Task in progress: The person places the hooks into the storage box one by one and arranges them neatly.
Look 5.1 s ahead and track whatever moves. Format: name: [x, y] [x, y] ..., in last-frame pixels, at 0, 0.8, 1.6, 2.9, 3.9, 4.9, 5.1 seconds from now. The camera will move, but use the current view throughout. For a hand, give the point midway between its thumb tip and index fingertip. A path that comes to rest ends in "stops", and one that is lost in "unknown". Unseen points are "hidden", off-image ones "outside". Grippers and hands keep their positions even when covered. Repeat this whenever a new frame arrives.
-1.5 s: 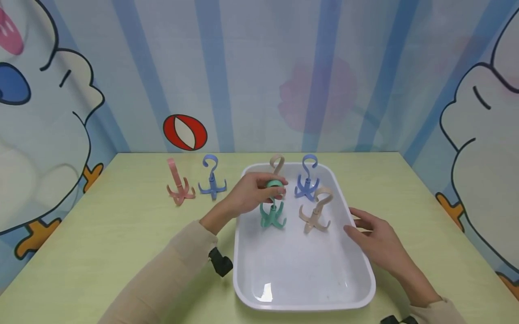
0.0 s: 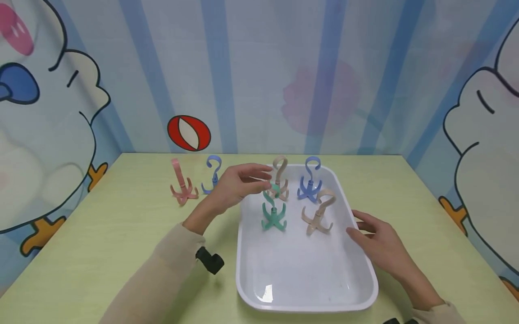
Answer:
blue plastic four-prong hook: [215, 179] [215, 179] [215, 179] [215, 179] [217, 182] [213, 189] [212, 190]
left hand: [269, 177] [238, 165] [223, 165] [216, 159] [223, 161] [221, 166] [220, 166]

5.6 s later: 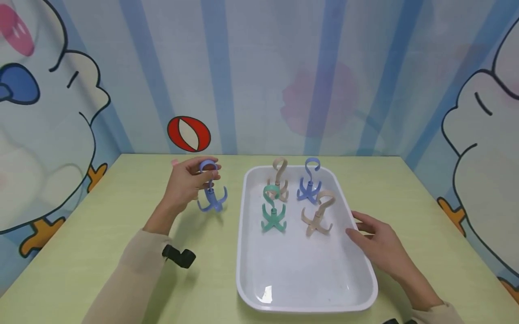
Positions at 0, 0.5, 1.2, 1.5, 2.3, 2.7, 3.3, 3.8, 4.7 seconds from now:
blue plastic four-prong hook: [211, 192] [213, 192] [225, 198] [231, 200] [253, 212] [270, 220] [292, 235] [302, 241] [322, 241]
left hand: [220, 165] [223, 165] [236, 170] [243, 173] [267, 187] [286, 196] [310, 211] [320, 217] [340, 217]

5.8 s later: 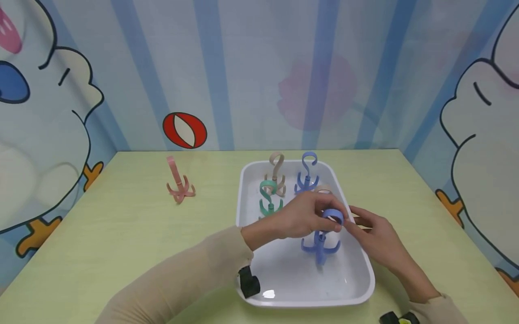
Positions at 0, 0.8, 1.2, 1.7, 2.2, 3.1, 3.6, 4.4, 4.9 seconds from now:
left hand: [337, 219] [337, 227] [339, 228] [336, 217] [311, 197] [243, 163] [213, 153] [187, 149] [180, 151]

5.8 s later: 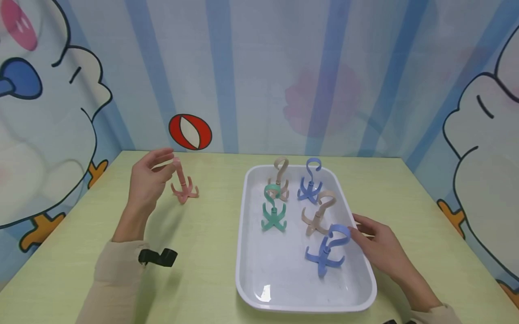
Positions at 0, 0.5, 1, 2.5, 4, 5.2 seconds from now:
pink plastic four-prong hook: [183, 185] [183, 185] [183, 185] [184, 185] [198, 191] [203, 194]
left hand: [181, 155] [177, 154] [178, 157] [186, 160] [195, 161] [203, 163]

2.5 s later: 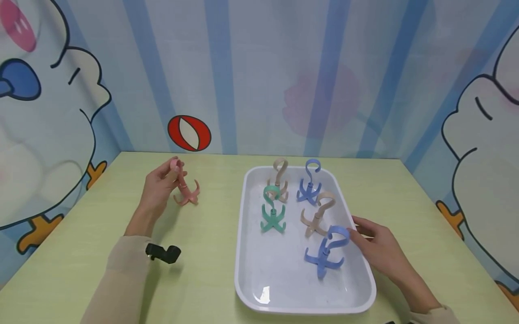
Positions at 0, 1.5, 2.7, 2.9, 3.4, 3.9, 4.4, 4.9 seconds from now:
pink plastic four-prong hook: [183, 186] [198, 192] [204, 195] [204, 196] [206, 195] [211, 195] [222, 197] [236, 207]
left hand: [185, 161] [195, 162] [202, 165] [203, 164] [202, 162] [207, 161] [218, 162] [233, 172]

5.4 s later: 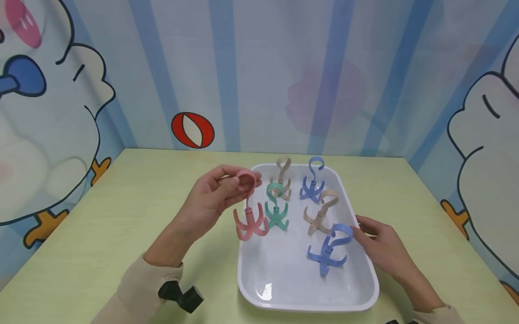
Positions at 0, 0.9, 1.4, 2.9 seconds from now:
pink plastic four-prong hook: [249, 211] [263, 228] [269, 238] [274, 248]
left hand: [247, 177] [264, 198] [271, 211] [275, 223]

